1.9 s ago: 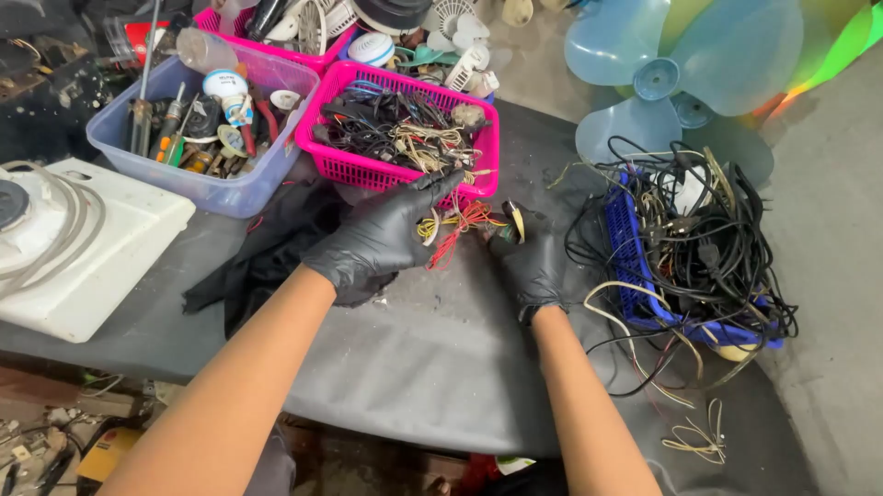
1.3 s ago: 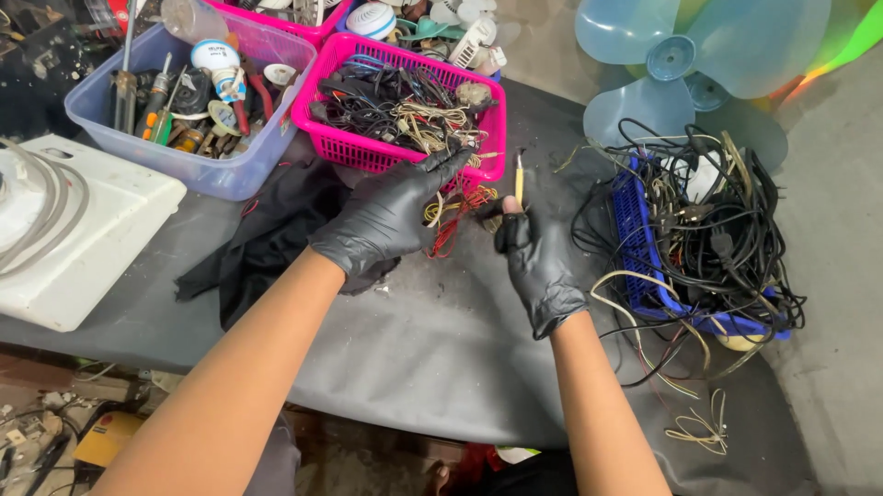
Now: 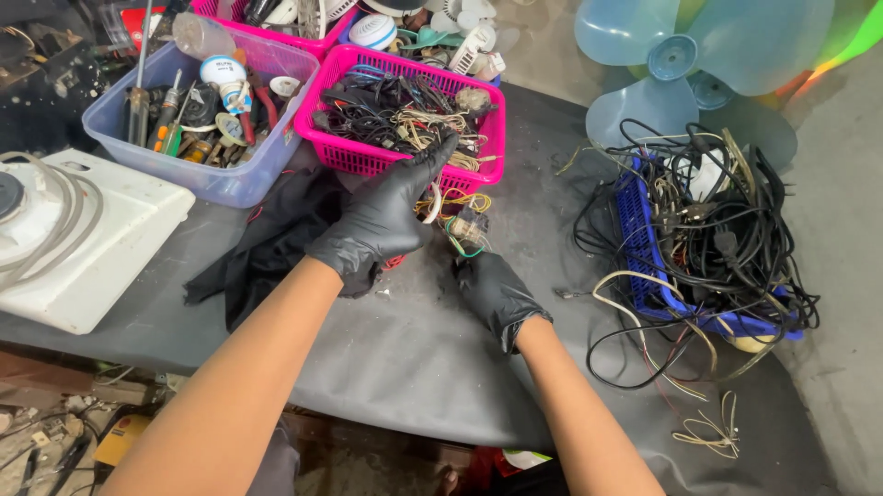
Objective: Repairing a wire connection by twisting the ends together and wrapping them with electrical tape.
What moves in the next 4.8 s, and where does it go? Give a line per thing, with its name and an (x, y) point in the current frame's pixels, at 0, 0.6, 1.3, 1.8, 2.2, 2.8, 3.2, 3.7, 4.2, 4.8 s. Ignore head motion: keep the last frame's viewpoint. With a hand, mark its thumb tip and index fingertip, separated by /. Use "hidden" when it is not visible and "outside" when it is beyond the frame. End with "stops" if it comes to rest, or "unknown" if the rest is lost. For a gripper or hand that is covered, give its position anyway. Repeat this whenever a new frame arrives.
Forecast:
yellow utility knife: hidden (479, 219) (525, 211) (486, 213) (475, 222) (468, 225) (463, 237) (478, 259) (523, 207) (544, 209)
roll of tape: (429, 204) (436, 208) (433, 219) (432, 217) (434, 218) (433, 218) (434, 222) (431, 199) (430, 207) (400, 195)
small transformer with red, yellow and green wires: (462, 225) (462, 220) (494, 211) (499, 212) (502, 215) (501, 214) (500, 216) (496, 212) (486, 212) (500, 211)
left hand: (427, 228)/(459, 139) (436, 232)/(483, 145) (412, 234)/(470, 165) (421, 233)/(472, 167) (422, 231)/(476, 164) (426, 224)/(476, 162) (424, 228)/(473, 172) (423, 212)/(472, 145) (418, 226)/(468, 171) (395, 216)/(448, 161)
right hand: (454, 268)/(462, 273) (431, 240)/(455, 216) (518, 216)/(538, 189) (475, 231)/(469, 251) (467, 228)/(465, 255) (455, 227)/(455, 243) (455, 257)/(456, 267) (467, 281)/(471, 293) (496, 209)/(524, 203) (528, 226)/(545, 206)

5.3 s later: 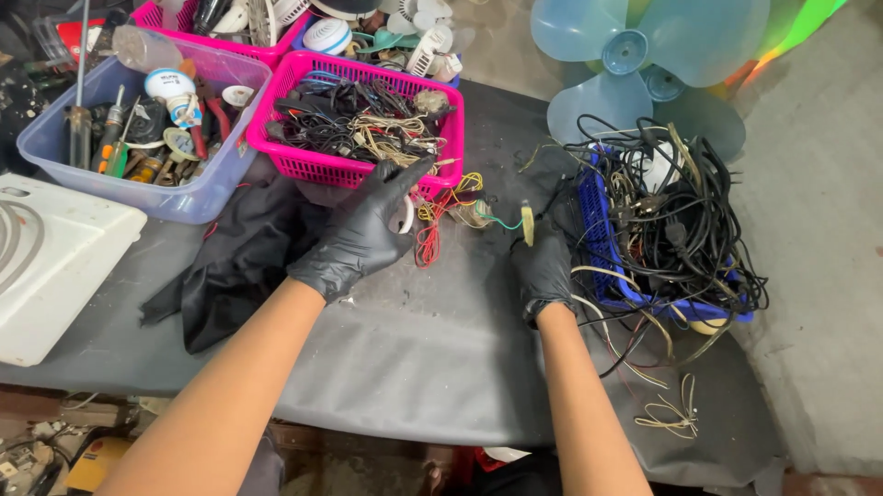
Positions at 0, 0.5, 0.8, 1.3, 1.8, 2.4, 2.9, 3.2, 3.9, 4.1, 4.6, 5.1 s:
yellow utility knife: (527, 225) (521, 223) (517, 222) (507, 219) stops
roll of tape: (403, 216) (410, 222) (376, 220) (353, 245) (345, 244) (336, 242) stops
small transformer with red, yellow and green wires: (461, 212) (459, 212) (442, 210) (429, 215) (435, 217) (445, 227) stops
left hand: (408, 234)/(435, 162) (436, 232)/(453, 135) (421, 255)/(410, 145) (393, 275)/(391, 186) (401, 215)/(397, 193) (432, 213)/(431, 221) (437, 211)/(440, 203) (434, 215)/(438, 210) (442, 210)/(444, 211) (446, 207)/(449, 202) (423, 200)/(437, 163) (436, 210)/(449, 197)
right hand: (521, 239)/(531, 230) (449, 229)/(459, 200) (445, 226)/(455, 185) (424, 233)/(427, 198) (440, 211)/(443, 214) (430, 220)/(439, 212) (439, 209)/(446, 206) (438, 205)/(448, 200) (440, 205)/(449, 198) (437, 208)/(442, 202) (440, 209)/(448, 201) (437, 217)/(443, 213)

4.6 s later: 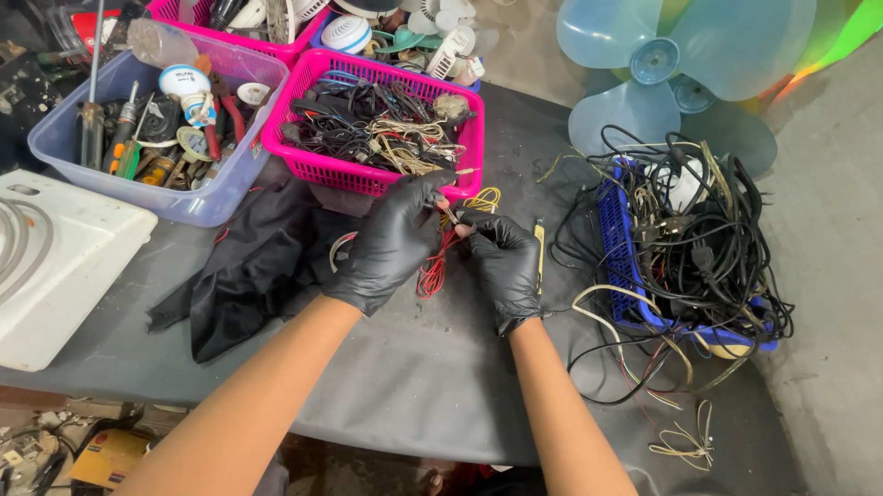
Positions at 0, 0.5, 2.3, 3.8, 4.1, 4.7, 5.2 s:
small transformer with red, yellow and green wires: (455, 234) (456, 235) (454, 242) (442, 244) (451, 249) (471, 222) (473, 217)
left hand: (441, 210)/(457, 172) (454, 221)/(467, 208) (433, 227)/(449, 217) (435, 196)/(447, 183) (438, 198)/(457, 189) (472, 250)/(475, 192) (477, 236)/(447, 172)
right hand: (457, 219)/(466, 211) (453, 226)/(460, 223) (454, 240)/(452, 230) (445, 246)/(461, 206) (453, 270)/(472, 204) (466, 249)/(479, 203) (474, 199)/(480, 202)

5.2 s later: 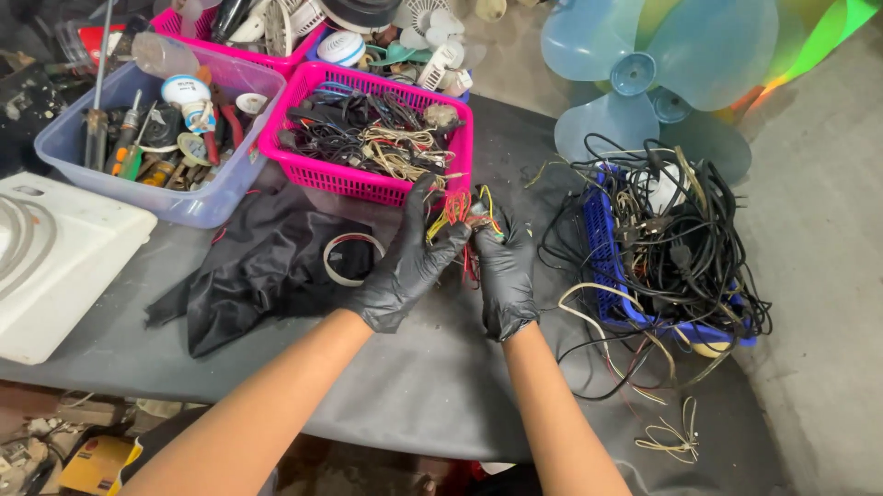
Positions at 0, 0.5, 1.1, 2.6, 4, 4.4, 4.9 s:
small transformer with red, yellow and green wires: (462, 218) (384, 204) (335, 134) (283, 78) (410, 109) stops
left hand: (465, 235)/(437, 174) (405, 178)/(409, 175) (331, 141)/(326, 128) (337, 163)/(311, 119) (693, 300)/(720, 253) (669, 304)/(677, 279) (667, 243)/(675, 249)
right hand: (463, 201)/(469, 204) (397, 222)/(446, 159) (361, 177)/(378, 133) (334, 78)/(342, 39) (714, 274)/(732, 271) (726, 274)/(754, 269) (705, 262)/(730, 258)

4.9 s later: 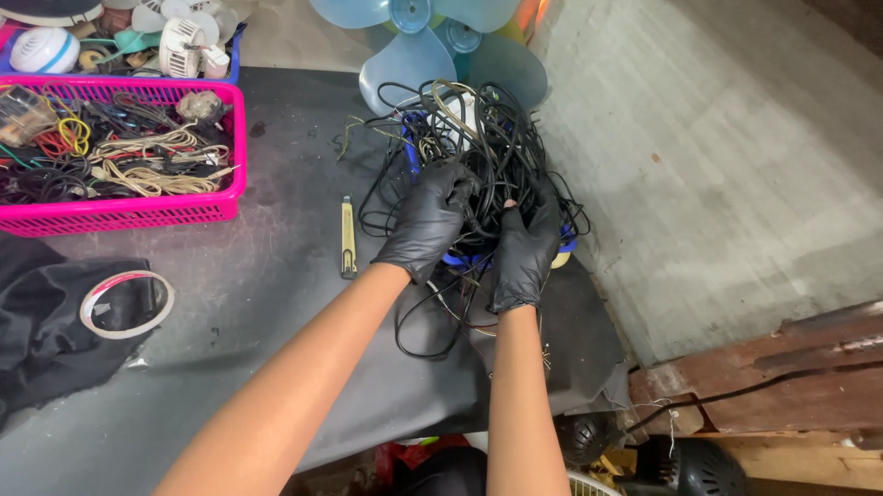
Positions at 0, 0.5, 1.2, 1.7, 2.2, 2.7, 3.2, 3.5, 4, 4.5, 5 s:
thin black cable: (472, 193) (463, 166) (333, 106) (372, 132) (469, 192) (363, 130) (371, 174) (371, 185) (355, 164) (326, 161) (342, 161)
left hand: (471, 180)/(481, 183) (468, 165)/(472, 169) (285, 75)/(293, 72) (346, 105)/(296, 85) (478, 186)/(489, 154) (329, 81)/(325, 45) (436, 225)/(446, 173) (392, 165)/(390, 141) (349, 145)/(345, 127) (407, 213)/(407, 202) (411, 214)/(380, 234)
right hand: (512, 188)/(534, 176) (512, 190)/(526, 178) (515, 202)/(521, 184) (508, 207)/(513, 193) (451, 193)/(452, 184) (429, 213)/(422, 201) (433, 183)/(439, 170) (387, 238)/(395, 212) (407, 202)/(412, 197) (419, 197)/(423, 191) (418, 215)/(425, 215)

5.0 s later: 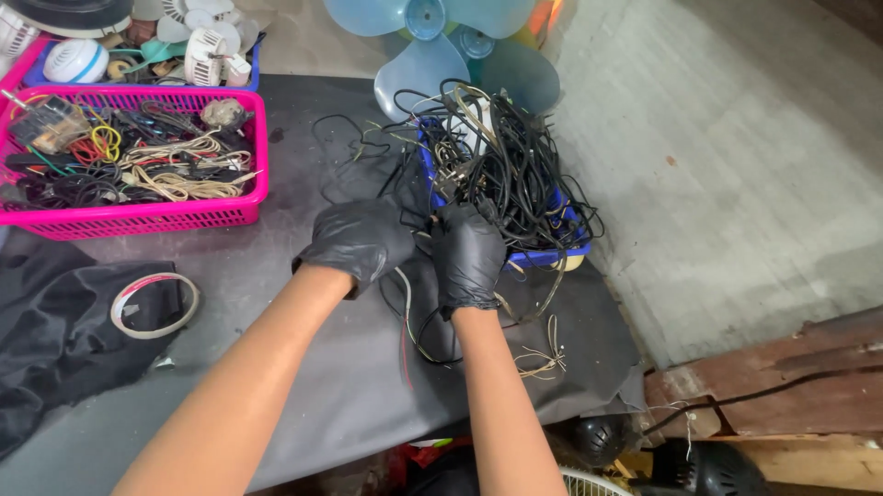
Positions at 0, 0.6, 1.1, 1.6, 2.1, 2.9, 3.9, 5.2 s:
thin black cable: (362, 165) (334, 213) stops
thin orange and yellow wire: hidden hidden hidden hidden hidden hidden (578, 209) (592, 175)
left hand: (429, 217)/(398, 237) (545, 243)/(555, 186) (527, 253)/(525, 209) (516, 247)/(516, 209) (515, 248)/(516, 211) (527, 241)/(544, 195) (523, 220)/(525, 167) (521, 227)/(544, 195)
right hand: (434, 218)/(440, 218) (576, 220)/(600, 200) (571, 232)/(575, 223) (571, 232)/(581, 218) (568, 237)/(578, 232) (570, 234)/(592, 211) (609, 193)/(601, 198) (650, 159)/(637, 154)

